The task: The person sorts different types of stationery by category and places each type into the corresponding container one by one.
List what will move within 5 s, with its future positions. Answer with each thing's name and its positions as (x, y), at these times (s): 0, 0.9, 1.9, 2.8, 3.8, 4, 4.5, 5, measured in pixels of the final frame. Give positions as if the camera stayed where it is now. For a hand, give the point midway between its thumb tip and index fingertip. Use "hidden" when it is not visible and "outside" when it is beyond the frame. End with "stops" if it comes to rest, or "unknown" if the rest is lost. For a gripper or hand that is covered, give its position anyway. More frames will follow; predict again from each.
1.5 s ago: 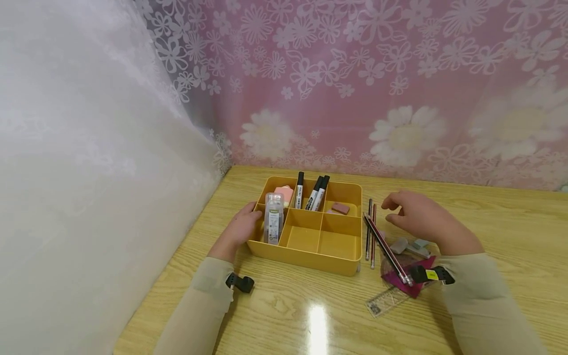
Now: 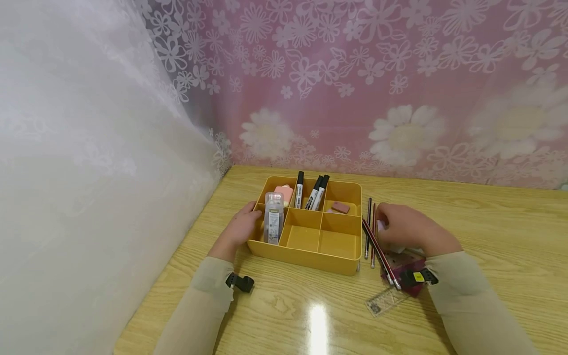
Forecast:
mauve eraser: (381, 226) (358, 205) (338, 206) (338, 206) (338, 206) (338, 206) hidden hidden
light grey eraser: (398, 246) (398, 246) (397, 250) hidden (356, 205) (345, 207) (338, 204) (338, 204)
right hand: (385, 230) (364, 202) (393, 242) (393, 233) (357, 205) (356, 205) (375, 200) (406, 224)

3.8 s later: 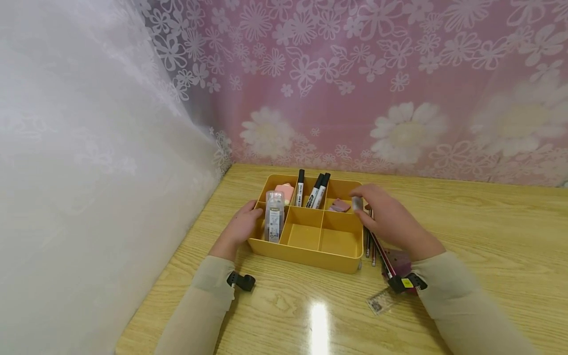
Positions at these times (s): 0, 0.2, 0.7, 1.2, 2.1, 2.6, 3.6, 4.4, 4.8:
light grey eraser: (357, 203) (345, 206) (339, 203) stops
blue-grey eraser: hidden hidden hidden (422, 240) (417, 241) (397, 229) (360, 207) (352, 209) (352, 209)
right hand: (358, 203) (357, 203) (376, 199) (407, 222) (416, 235) (397, 221) (362, 207) (374, 205) (402, 221)

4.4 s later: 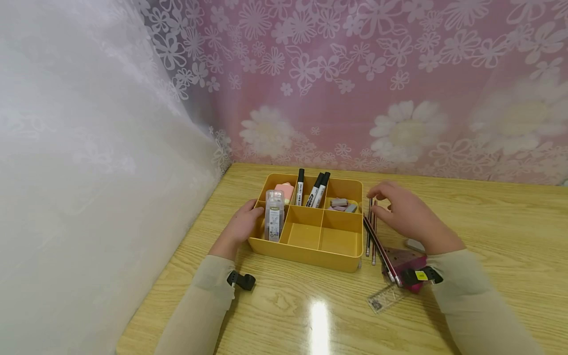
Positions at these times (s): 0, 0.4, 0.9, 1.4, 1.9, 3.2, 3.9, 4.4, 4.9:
long grey eraser: (414, 245) (414, 245) (418, 247) (419, 244) (387, 212) (340, 201) stops
right hand: (374, 204) (402, 220) (415, 239) (410, 231) (391, 207) (371, 205) (379, 218) (378, 227) (379, 220)

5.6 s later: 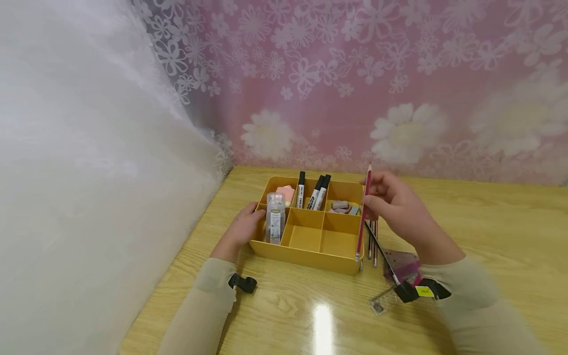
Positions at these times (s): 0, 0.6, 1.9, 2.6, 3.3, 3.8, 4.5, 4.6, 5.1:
sharpened red striped pencil: (364, 213) (321, 213) (316, 221) stops
sharpened black striped pencil: (382, 251) (382, 251) (382, 251) (381, 252) (371, 213) (355, 200) (314, 222) stops
right hand: (367, 191) (327, 200) (373, 205) (371, 224) (373, 184) (363, 175) (318, 209) (321, 206) (329, 200)

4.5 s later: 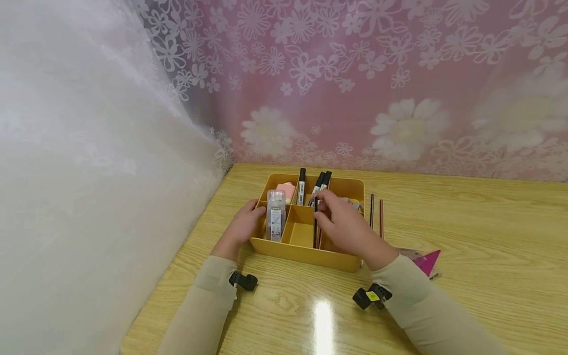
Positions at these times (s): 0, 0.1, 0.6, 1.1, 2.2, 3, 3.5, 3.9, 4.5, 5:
red striped pencil: (382, 221) (382, 221) (382, 221) (382, 221) (382, 233) (379, 229) (382, 201) (368, 190) (323, 209) (314, 216)
right hand: (320, 206) (323, 203) (331, 197) (354, 188) (384, 214) (379, 211) (384, 184) (372, 173) (329, 199) (319, 213)

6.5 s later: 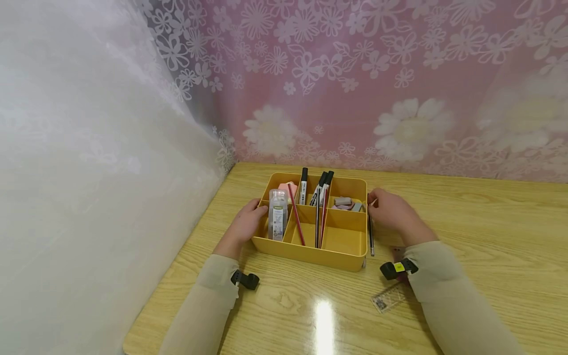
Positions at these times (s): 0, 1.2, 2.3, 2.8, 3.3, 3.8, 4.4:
dark blue striped pencil: (371, 226) (380, 204) (333, 198) (314, 214) (303, 215) stops
right hand: (374, 206) (384, 190) (339, 193) (324, 205) (350, 190) (372, 194) (374, 204)

